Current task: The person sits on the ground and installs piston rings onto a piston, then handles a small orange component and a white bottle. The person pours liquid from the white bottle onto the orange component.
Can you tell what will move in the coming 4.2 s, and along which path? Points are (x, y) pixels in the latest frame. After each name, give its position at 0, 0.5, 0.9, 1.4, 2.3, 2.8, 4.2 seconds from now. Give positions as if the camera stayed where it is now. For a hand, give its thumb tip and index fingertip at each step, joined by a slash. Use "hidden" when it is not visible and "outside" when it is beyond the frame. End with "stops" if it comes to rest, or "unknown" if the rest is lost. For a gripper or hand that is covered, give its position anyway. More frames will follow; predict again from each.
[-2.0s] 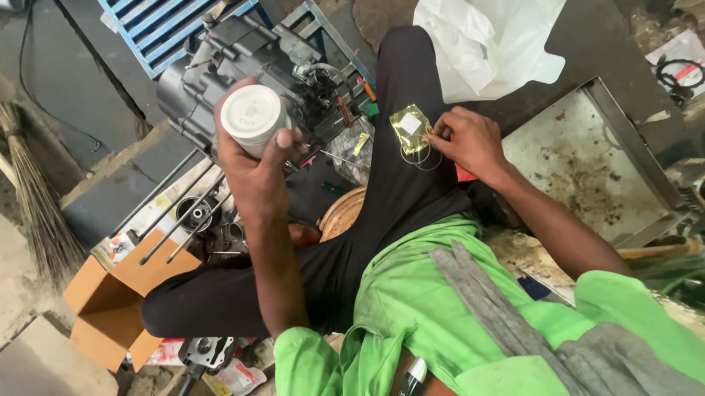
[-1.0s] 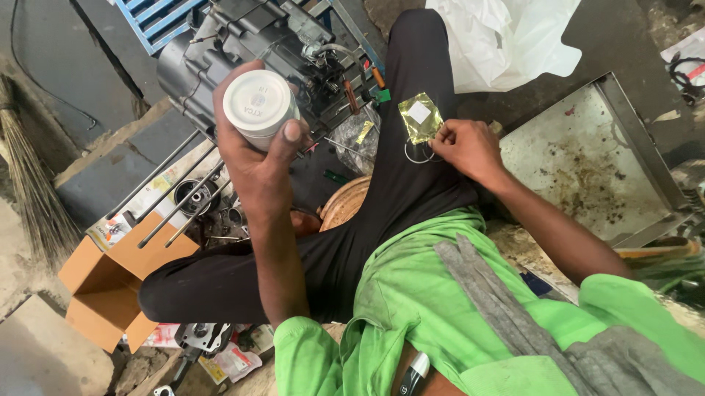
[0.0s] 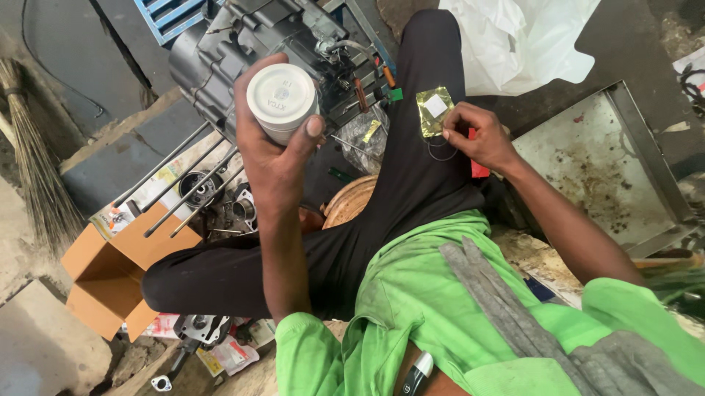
silver metal piston: (283, 101) (269, 50) outside outside outside (462, 35) outside
thin dark piston ring: (437, 134) (436, 106) (420, 40) outside (497, 68) (522, 46) hidden
left hand: (317, 118)/(277, 69) (308, 67)/(267, 15) (342, 7)/outside outside (438, 13)/outside (488, 59)/(474, 1) outside
right hand: (441, 133)/(449, 131) (448, 104)/(455, 105) (447, 30)/(447, 34) outside (518, 59)/(518, 65) (554, 30)/(551, 31) outside

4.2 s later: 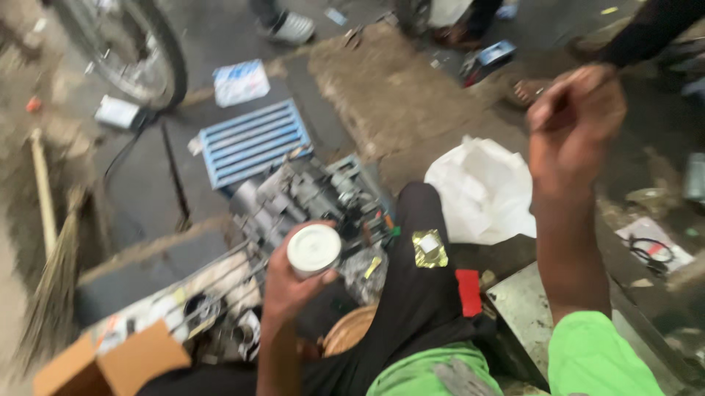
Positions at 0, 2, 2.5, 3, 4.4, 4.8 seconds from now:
silver metal piston: (314, 250) (384, 261) (362, 261) (359, 262) (374, 242) (375, 247)
left hand: (341, 272)/(328, 227) (400, 278)/(396, 246) (378, 278)/(373, 239) (378, 281)/(368, 235) (386, 262)/(384, 217) (386, 267)/(381, 216)
right hand: (590, 86)/(575, 97) (488, 74)/(503, 46) (485, 148)/(496, 120) (562, 82)/(606, 58) unknown

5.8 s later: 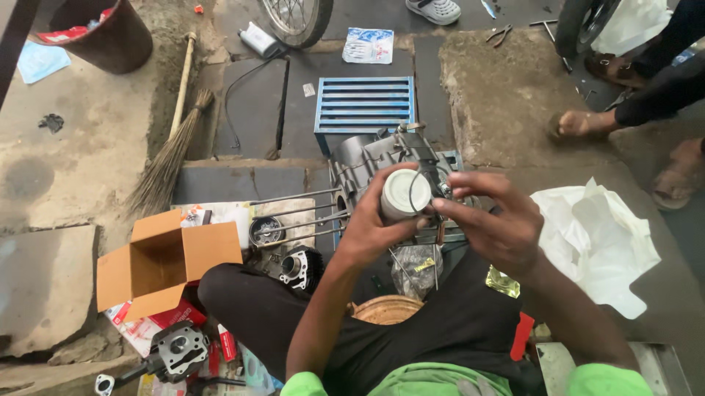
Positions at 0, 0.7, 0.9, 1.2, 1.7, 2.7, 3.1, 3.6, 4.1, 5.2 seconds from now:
silver metal piston: (405, 195) (411, 208) (412, 210) (417, 223) (408, 228) (377, 214) (380, 216) (390, 217) (388, 220) (395, 227)
thin dark piston ring: (430, 191) (420, 206) (421, 208) (421, 220) (411, 222) (378, 208) (381, 210) (391, 210) (389, 215) (396, 221)
left hand: (424, 225)/(414, 169) (417, 224)/(414, 193) (416, 223)/(415, 191) (414, 238)/(413, 190) (407, 240)/(407, 200) (373, 225)/(373, 182) (376, 227)/(377, 186) (385, 223)/(389, 185) (379, 230)/(387, 190) (384, 236)/(397, 195)
right hand: (448, 208)/(439, 200) (448, 227)/(433, 211) (441, 230)/(427, 214) (445, 235)/(436, 225) (442, 243)/(433, 241) unknown

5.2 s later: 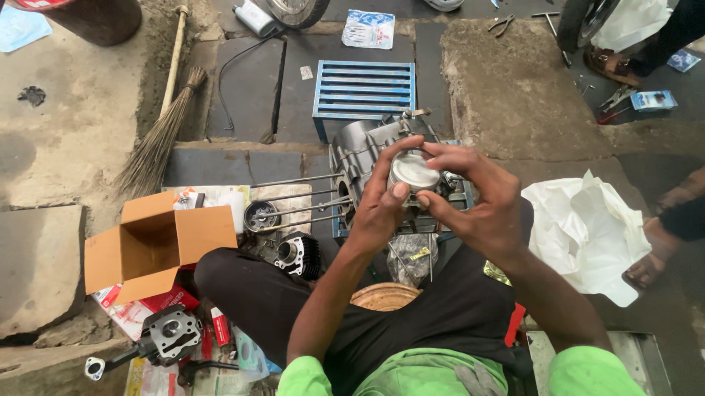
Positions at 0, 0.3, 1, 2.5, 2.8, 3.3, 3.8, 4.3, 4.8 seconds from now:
silver metal piston: (414, 175) (412, 178) (400, 196) (388, 189) (387, 183) (385, 183) (387, 171) (423, 173) hidden
thin dark piston ring: (415, 168) (412, 173) (402, 188) (391, 187) (390, 179) (387, 181) (389, 164) (423, 171) hidden
left hand: (402, 185)/(415, 141) (396, 188)/(413, 148) (375, 176)/(414, 175) (369, 178)/(393, 169) (371, 169)/(388, 160) (365, 165)/(388, 163) (377, 167)/(381, 149) (436, 188)/(420, 161) (397, 246)/(401, 242)
right hand: (421, 195)/(432, 162) (420, 198)/(434, 172) (411, 228)/(429, 198) (407, 205)/(404, 200) (395, 206)/(404, 189) (390, 200)/(403, 198) (405, 185)/(413, 168) (449, 159)/(422, 143) (404, 244)/(401, 240)

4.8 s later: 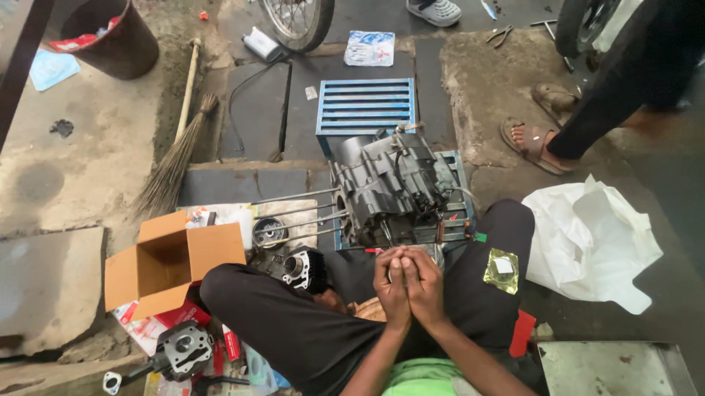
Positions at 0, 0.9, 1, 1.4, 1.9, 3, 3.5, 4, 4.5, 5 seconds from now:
silver metal piston: hidden hidden hidden (391, 273) (388, 219) (383, 202) (401, 190) (397, 198) (405, 202) (404, 202)
thin dark piston ring: hidden hidden hidden (391, 272) (390, 214) (389, 196) (405, 182) (400, 191) (406, 192) (407, 194)
left hand: (397, 259)/(401, 255) (387, 269)/(390, 271) (387, 268)/(390, 273) (408, 282)/(384, 250) (400, 240)/(386, 195) (367, 193)/(386, 177) (424, 209)/(388, 168) (420, 214)/(384, 174) (421, 218)/(398, 176) (401, 210)/(398, 173)
right hand: (403, 257)/(400, 253) (393, 263)/(387, 274) (394, 263)/(387, 273) (403, 253)/(389, 257) (413, 242)/(421, 213) (402, 225)/(406, 199) (413, 207)/(415, 176) (409, 212)/(416, 191) (411, 197)/(418, 188) (425, 201)/(418, 193)

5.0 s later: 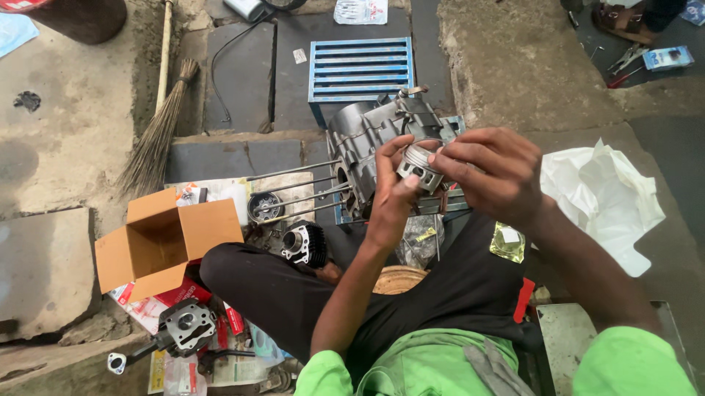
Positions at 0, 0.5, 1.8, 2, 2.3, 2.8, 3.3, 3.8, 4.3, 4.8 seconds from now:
silver metal piston: (420, 168) (423, 170) (398, 169) (395, 163) (382, 162) (380, 158) (377, 158) (403, 150) (464, 139) (453, 139)
thin dark piston ring: (423, 160) (426, 166) (400, 161) (397, 158) (385, 155) (383, 152) (380, 154) (405, 145) (468, 129) (456, 129)
left hand: (417, 176)/(411, 137) (407, 168)/(421, 134) (383, 167)/(386, 144) (389, 165)/(382, 143) (385, 162)/(371, 142) (379, 159)/(368, 139) (366, 164)/(360, 143) (387, 154)/(379, 129) (441, 140)/(438, 107) (431, 137)/(431, 105)
right hand: (444, 166)/(437, 157) (447, 187)/(431, 178) (416, 178)/(425, 171) (415, 169)/(423, 164) (404, 165)/(410, 158) (400, 168)/(405, 157) (392, 178)/(399, 159) (415, 173)/(428, 158) (496, 150)/(512, 142) (487, 140)/(500, 140)

